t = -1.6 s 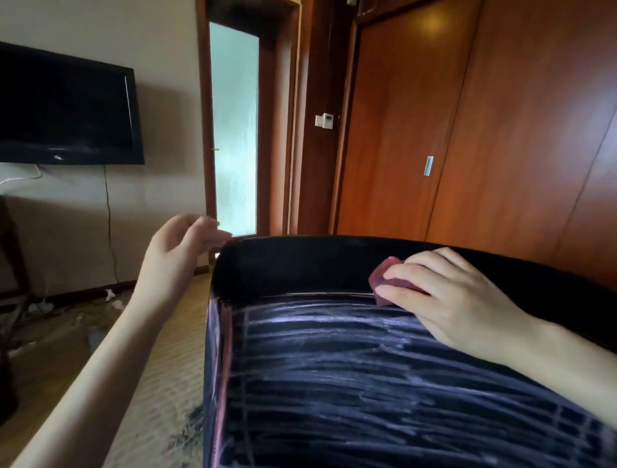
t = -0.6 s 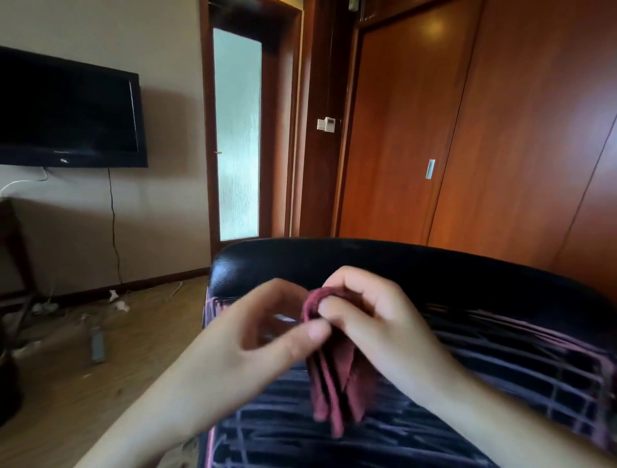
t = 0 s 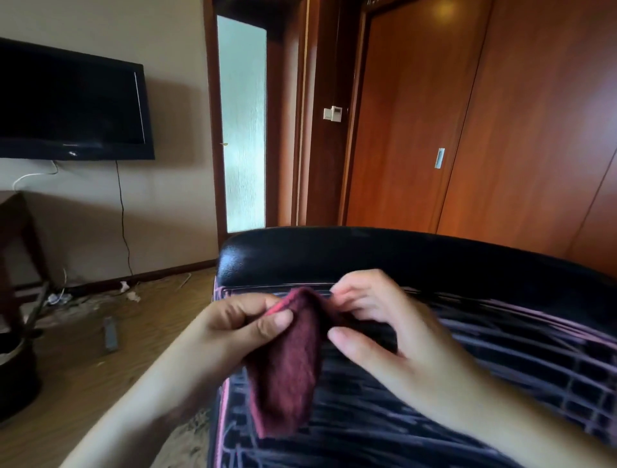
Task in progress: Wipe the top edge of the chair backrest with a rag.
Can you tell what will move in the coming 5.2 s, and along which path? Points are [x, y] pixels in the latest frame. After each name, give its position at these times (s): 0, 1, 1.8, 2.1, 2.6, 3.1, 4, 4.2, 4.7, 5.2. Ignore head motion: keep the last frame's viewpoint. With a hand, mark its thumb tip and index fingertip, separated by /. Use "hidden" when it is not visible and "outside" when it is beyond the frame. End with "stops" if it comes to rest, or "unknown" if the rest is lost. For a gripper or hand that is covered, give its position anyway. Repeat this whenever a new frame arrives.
dark red rag: [287, 359] hidden hidden [285, 286] [225, 295] [356, 287] [265, 288] [294, 286] [446, 303] [398, 292]
left hand: [301, 331]/[303, 336] [215, 259]/[227, 245] [227, 257]/[235, 247] [227, 257]/[231, 249] [225, 259]/[234, 250] [223, 258]/[232, 247] [224, 260]/[227, 245] [225, 259]/[226, 244] [228, 252]/[228, 237] [386, 237]/[381, 215]
right hand: [330, 333]/[328, 296] [250, 287]/[242, 294] [258, 273]/[251, 284] [318, 280]/[297, 282] [245, 295]/[236, 293] [369, 298]/[347, 289] [288, 297]/[267, 293] [314, 291]/[293, 287] [448, 299]/[429, 288] [422, 304]/[395, 290]

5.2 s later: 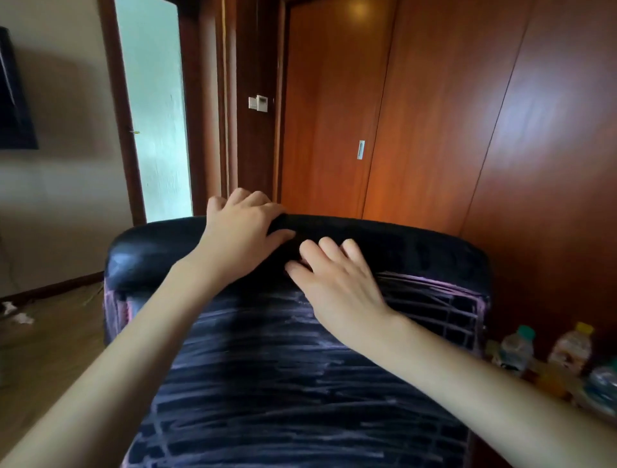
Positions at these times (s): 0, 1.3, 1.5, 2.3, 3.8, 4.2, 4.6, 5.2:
dark red rag: [306, 273] [356, 277] [380, 281] [484, 309] [537, 352] [528, 375] [554, 311] [498, 305]
left hand: [293, 222]/[289, 201] [302, 224]/[297, 204] [303, 225]/[297, 206] [300, 225]/[294, 209] [542, 339]/[545, 356] [528, 334]/[531, 340] [491, 271]/[479, 255] [480, 257]/[449, 240]
right hand: [327, 282]/[304, 272] [367, 269]/[355, 272] [398, 291]/[381, 274] [502, 309]/[489, 289] [546, 314]/[529, 301] [547, 324]/[523, 310] [537, 308]/[557, 307] [486, 303]/[486, 285]

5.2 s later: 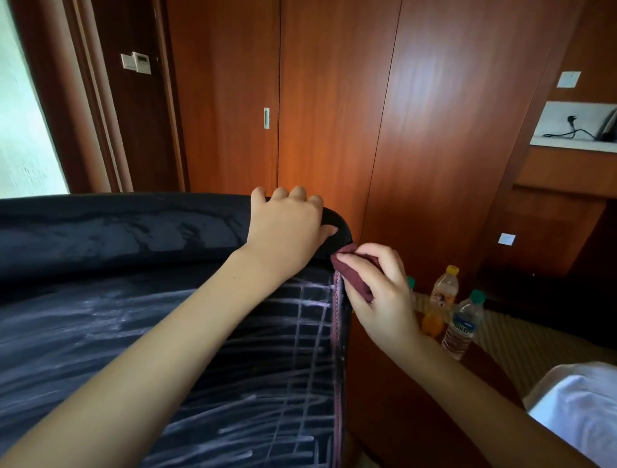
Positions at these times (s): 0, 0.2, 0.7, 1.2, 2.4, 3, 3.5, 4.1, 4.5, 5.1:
dark red rag: [354, 270] [344, 273] [367, 291] [328, 289] [307, 246] [339, 314] [272, 267] [206, 244] [289, 291] [192, 260]
left hand: [333, 222]/[307, 207] [334, 220]/[308, 206] [326, 223]/[307, 203] [283, 216]/[264, 197] [277, 217]/[265, 192] [270, 215]/[266, 186] [232, 214]/[220, 189] [176, 217]/[155, 187] [166, 222]/[143, 196] [130, 213]/[100, 185]
right hand: [344, 270]/[342, 251] [341, 276]/[334, 256] [363, 293]/[351, 270] [329, 300]/[315, 286] [305, 262]/[295, 248] [342, 320]/[329, 322] [283, 276]/[266, 277] [225, 257]/[201, 262] [295, 302]/[280, 307] [212, 261]/[186, 270]

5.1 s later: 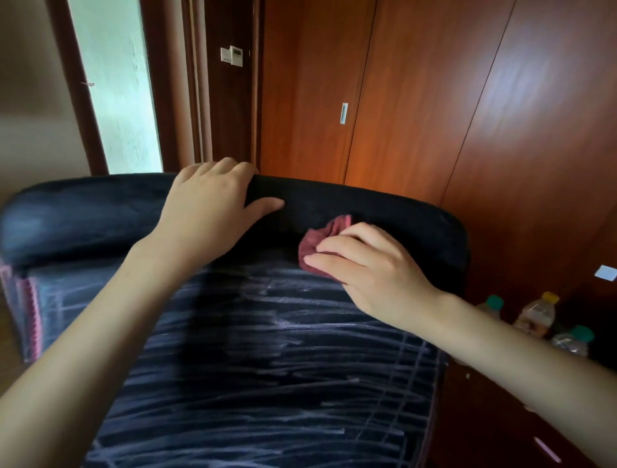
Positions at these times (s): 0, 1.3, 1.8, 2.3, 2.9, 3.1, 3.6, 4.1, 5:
dark red rag: [323, 245] [303, 244] [315, 269] [220, 242] [263, 271] [195, 241] [284, 291] [196, 253] [196, 279]
left hand: [282, 196]/[254, 169] [242, 198]/[219, 160] [229, 197]/[209, 164] [226, 198]/[204, 171] [224, 194]/[206, 167] [177, 179]/[165, 160] [162, 181]/[155, 158] [135, 189]/[127, 158] [108, 194]/[101, 164]
right hand: [341, 250]/[315, 253] [316, 251]/[301, 250] [323, 287]/[304, 289] [225, 253]/[216, 263] [265, 283]/[263, 294] [209, 252]/[200, 265] [295, 305]/[281, 314] [222, 266]/[206, 280] [219, 295]/[215, 309]

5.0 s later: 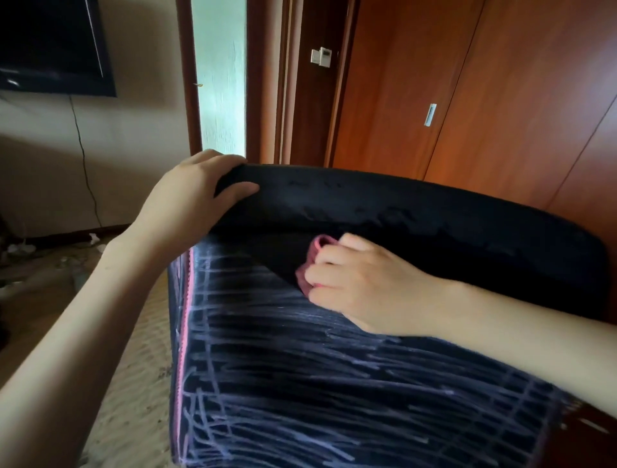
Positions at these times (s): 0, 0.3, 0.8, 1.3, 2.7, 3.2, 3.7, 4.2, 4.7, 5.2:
dark red rag: [314, 264] [319, 281] [271, 247] [214, 227] hidden [188, 224] [195, 292] [199, 236] [178, 226] [200, 283]
left hand: [255, 180]/[249, 154] [254, 180]/[247, 151] [246, 175]/[251, 150] [208, 184]/[210, 165] [191, 191]/[209, 198] [184, 193]/[206, 199] stops
right hand: [335, 282]/[326, 295] [332, 299]/[324, 309] [287, 259]/[283, 277] [234, 232]/[222, 240] unknown

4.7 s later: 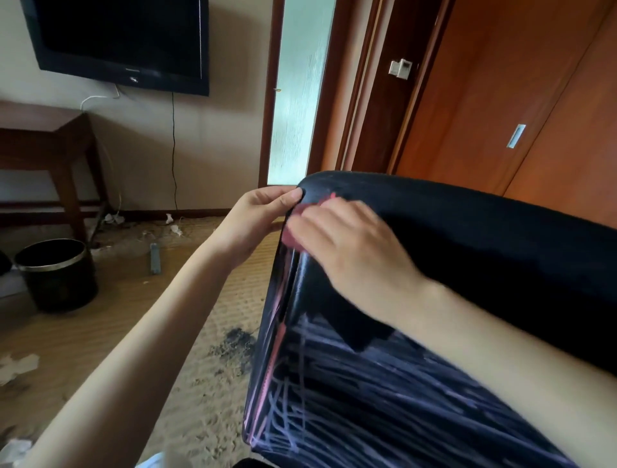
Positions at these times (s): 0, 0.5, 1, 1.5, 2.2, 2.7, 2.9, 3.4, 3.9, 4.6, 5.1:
dark red rag: [300, 222] [301, 278] [318, 221] [306, 266] [486, 351] [469, 325] outside [456, 319] outside outside outside
left hand: [302, 192]/[316, 200] [301, 192]/[314, 198] [299, 202]/[312, 206] [299, 203]/[313, 207] [334, 235]/[326, 193] [426, 250]/[428, 221] [464, 271]/[468, 242] [470, 273]/[470, 255] [476, 273]/[469, 255] [485, 268]/[466, 257] outside
right hand: [306, 228]/[302, 233] [295, 304]/[290, 306] [331, 225]/[322, 227] [313, 289]/[305, 298] [477, 373]/[472, 388] [488, 346]/[484, 364] outside [455, 342]/[447, 356] outside outside outside

